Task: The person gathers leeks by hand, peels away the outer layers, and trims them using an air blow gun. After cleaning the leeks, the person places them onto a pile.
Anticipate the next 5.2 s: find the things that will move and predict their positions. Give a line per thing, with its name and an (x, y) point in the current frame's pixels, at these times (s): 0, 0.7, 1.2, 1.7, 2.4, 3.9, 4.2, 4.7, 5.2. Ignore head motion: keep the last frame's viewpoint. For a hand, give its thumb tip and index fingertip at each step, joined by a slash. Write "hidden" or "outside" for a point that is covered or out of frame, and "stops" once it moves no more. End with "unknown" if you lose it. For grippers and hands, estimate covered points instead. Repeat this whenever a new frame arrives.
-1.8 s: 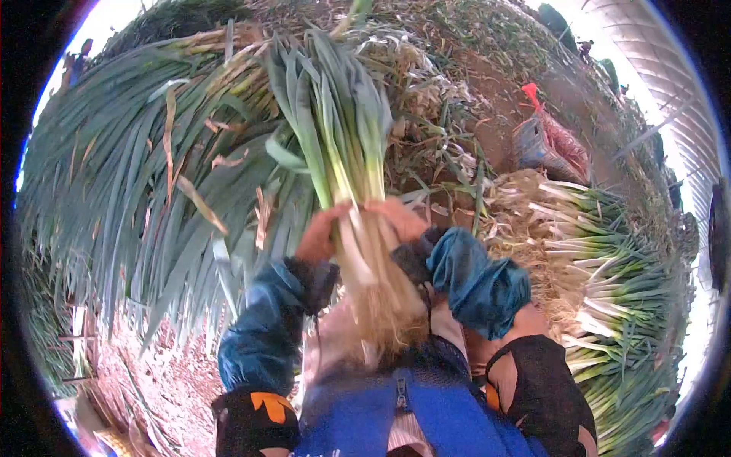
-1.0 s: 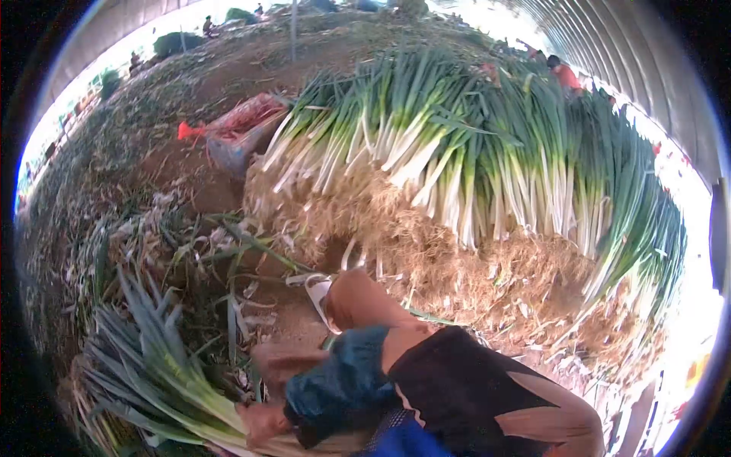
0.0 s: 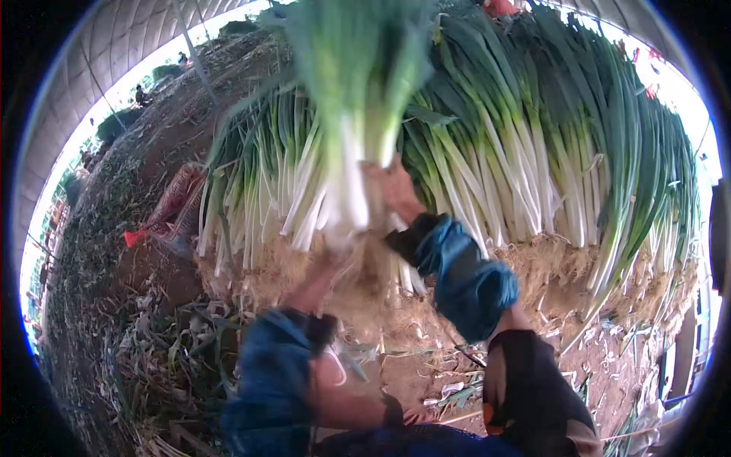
bunch of peeled leeks: (360, 126) (353, 163) (315, 219) hidden hidden hidden hidden hidden hidden
left hand: (341, 264)/(342, 253) (319, 298)/(318, 283) outside outside outside outside outside outside outside
right hand: (366, 173)/(376, 163) (358, 165)/(358, 141) (286, 327)/(272, 307) (297, 419)/(295, 412) (240, 380)/(238, 369) outside outside outside outside

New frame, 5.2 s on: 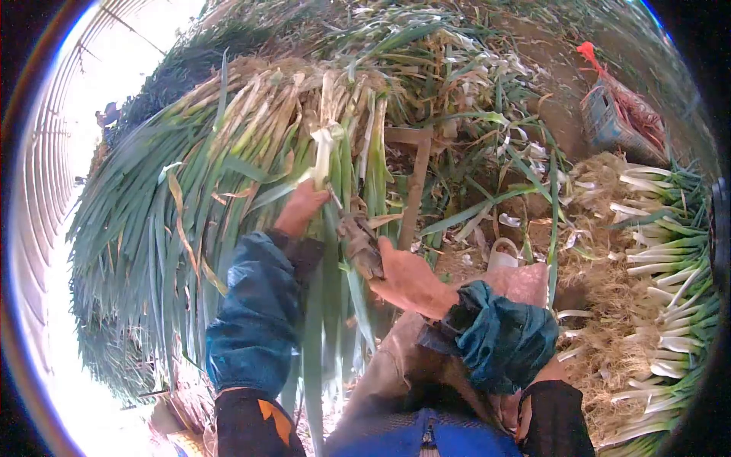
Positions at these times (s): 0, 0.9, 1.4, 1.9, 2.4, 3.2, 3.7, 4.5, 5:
air blow gun: (359, 240) (370, 217) (362, 219) (400, 194) (367, 201) (378, 211) (378, 206) (380, 213) (384, 212)
leek: (318, 194) (346, 261) (346, 277) (396, 230) (402, 228) stops
leek: hidden hidden hidden hidden hidden (343, 181) (341, 224) (341, 276) (345, 291)
left hand: (329, 194)/(325, 190) (353, 268)/(359, 268) (352, 288)/(358, 286) (390, 230)/(385, 224) (338, 196)/(331, 189) (354, 181)/(345, 175) (349, 233)/(338, 224) (347, 289)/(337, 275) (351, 308)/(340, 292)
right hand: (375, 279)/(387, 250) (388, 256)/(397, 234) (382, 256)/(391, 231) (407, 230)/(422, 212) (381, 241)/(391, 217) (387, 247)/(396, 232) stops

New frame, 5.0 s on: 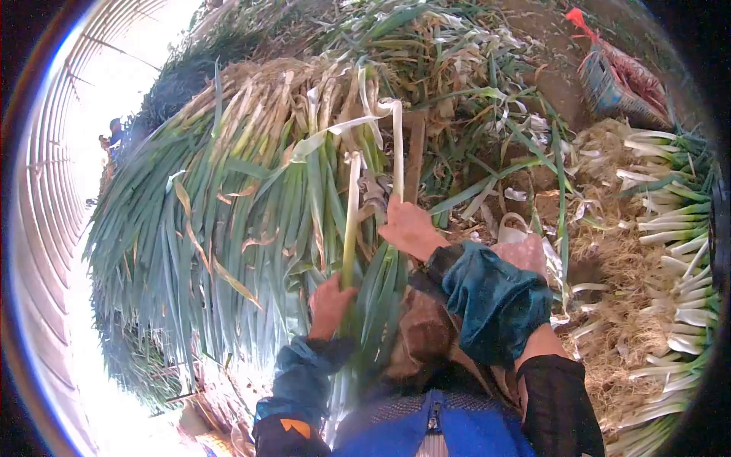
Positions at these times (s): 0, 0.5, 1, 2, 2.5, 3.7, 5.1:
air blow gun: (377, 194) (385, 177) (352, 204) (358, 211) (350, 238) (326, 225) (351, 229)
leek: (347, 274) (379, 214) stops
leek: hidden hidden hidden (320, 195) (316, 250) (331, 277) (366, 224)
left hand: (355, 291)/(343, 276) (327, 177)/(310, 168) (305, 202)/(292, 195) (327, 193)/(319, 190) (328, 256)/(318, 239) (350, 304)/(338, 287) (329, 230)/(314, 207)
right hand: (384, 227)/(396, 210) (392, 217)/(406, 195) (368, 238)/(378, 216) (376, 250)/(385, 229) (372, 272)/(376, 248) (351, 262)/(359, 228) (367, 269)/(378, 247)

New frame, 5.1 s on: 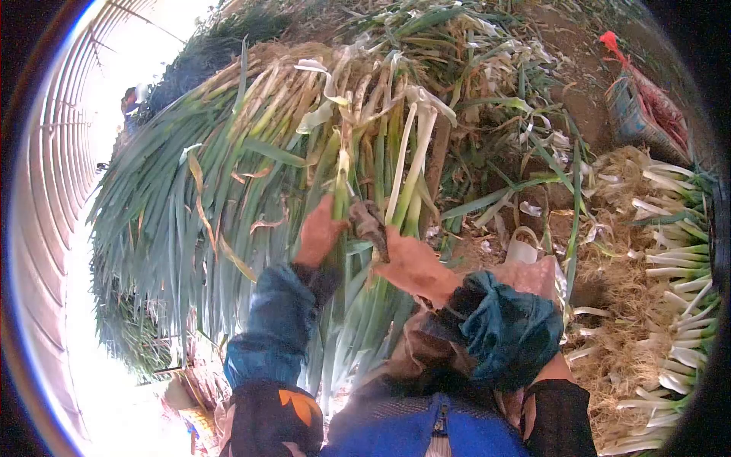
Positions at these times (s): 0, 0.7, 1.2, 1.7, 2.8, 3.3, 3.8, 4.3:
air blow gun: (368, 224) (368, 243) (359, 204) (360, 208) (407, 178) (373, 204) (371, 221) (375, 210)
leek: (338, 208) (344, 256) (346, 268) (353, 278) (402, 215) stops
leek: hidden hidden hidden hidden hidden (338, 163) (339, 186) (345, 240)
left hand: (343, 221)/(330, 196) (352, 280)/(335, 246) (355, 295)/(336, 261) (360, 306)/(341, 272) (364, 226)/(362, 221) (350, 174)/(336, 172) (339, 199)/(330, 191) (345, 251)/(338, 239)
right hand: (380, 266)/(393, 246) (384, 283)/(395, 256) (372, 244)/(383, 219) (374, 245)/(386, 218) (409, 216)/(428, 203) (383, 244)/(397, 227) (383, 258)/(395, 242) (385, 247)/(395, 231)

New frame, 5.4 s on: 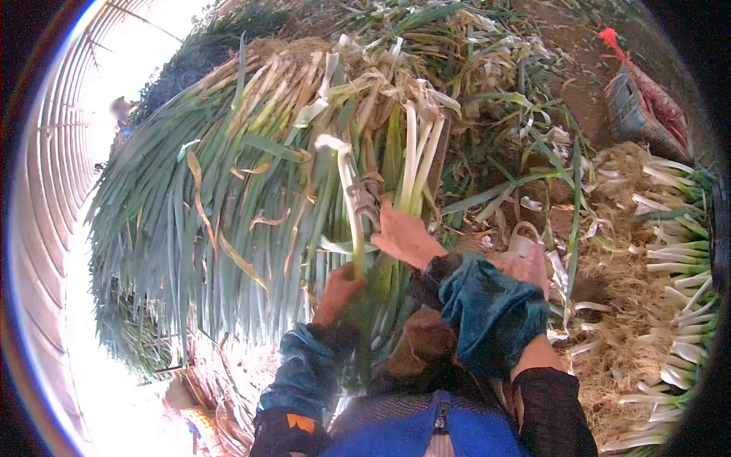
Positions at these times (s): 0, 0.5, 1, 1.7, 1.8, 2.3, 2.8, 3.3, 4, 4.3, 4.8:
air blow gun: (367, 202) (398, 190) (378, 192) (381, 190) (387, 188) (391, 185) (402, 189) (388, 218) (396, 194) (420, 177) (419, 166)
leek: (359, 265) (391, 214) (402, 184) (402, 184) (402, 184) (402, 184) hidden hidden hidden hidden hidden
leek: hidden hidden hidden hidden (339, 174) (325, 113) (326, 135) (350, 190) (367, 257) (390, 211) (396, 200)
left hand: (364, 281)/(363, 269) (398, 222)/(394, 214) (351, 190)/(340, 190) (370, 222)/(363, 222) (350, 193)/(350, 184) (317, 124)/(321, 115) (324, 135)/(319, 131) (344, 189)/(338, 186) (351, 271)/(348, 257) (376, 216)/(372, 196) (388, 215)/(386, 205)
right hand: (377, 237)/(390, 220) (405, 227)/(422, 203) (389, 235)/(404, 210) (392, 226)/(406, 216) (395, 224)/(409, 216) (398, 223)/(413, 211) (405, 229)/(422, 213) (397, 265)/(409, 244) (401, 229)/(415, 216) (418, 217)/(438, 203) (420, 200)/(437, 188)

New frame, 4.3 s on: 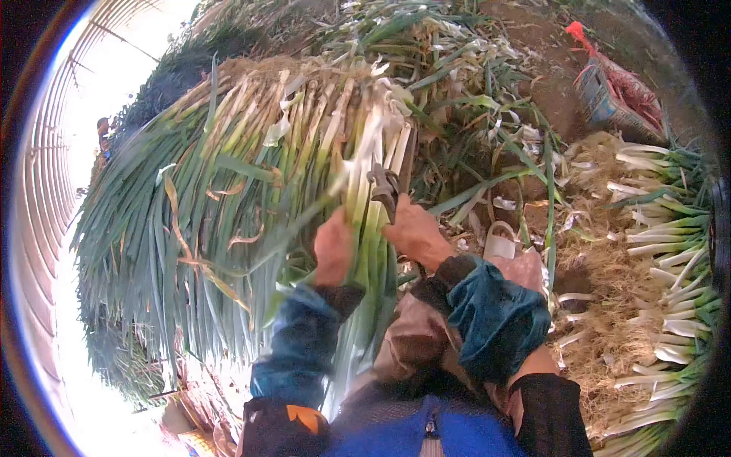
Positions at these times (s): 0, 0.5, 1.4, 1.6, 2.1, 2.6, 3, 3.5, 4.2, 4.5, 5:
air blow gun: (384, 187) (384, 176) (322, 236) (336, 208) (323, 218) (342, 219) (352, 213) (342, 219) (332, 215) (337, 206) (354, 188)
leek: hidden hidden hidden hidden hidden (294, 192) (320, 192) (310, 217) (310, 280) (317, 288) (335, 238)
left hand: (345, 228)/(340, 209) (358, 227)/(355, 217) (340, 319)/(340, 311) (278, 244)/(265, 235) (265, 271)/(253, 256) (287, 274)/(273, 249) (319, 190)/(314, 184) (316, 228)/(308, 215) (316, 294)/(308, 281) (322, 302)/(314, 287) (310, 215)/(307, 206)
right hand: (384, 226)/(404, 211) (387, 210)/(403, 196) (343, 268)/(349, 245) (348, 239)/(358, 222) (340, 260)/(349, 233) (353, 254)/(368, 237) (359, 250)/(374, 236) (354, 254)/(368, 241) (343, 247)/(355, 234) (346, 237)/(357, 225) (361, 228)/(377, 209)

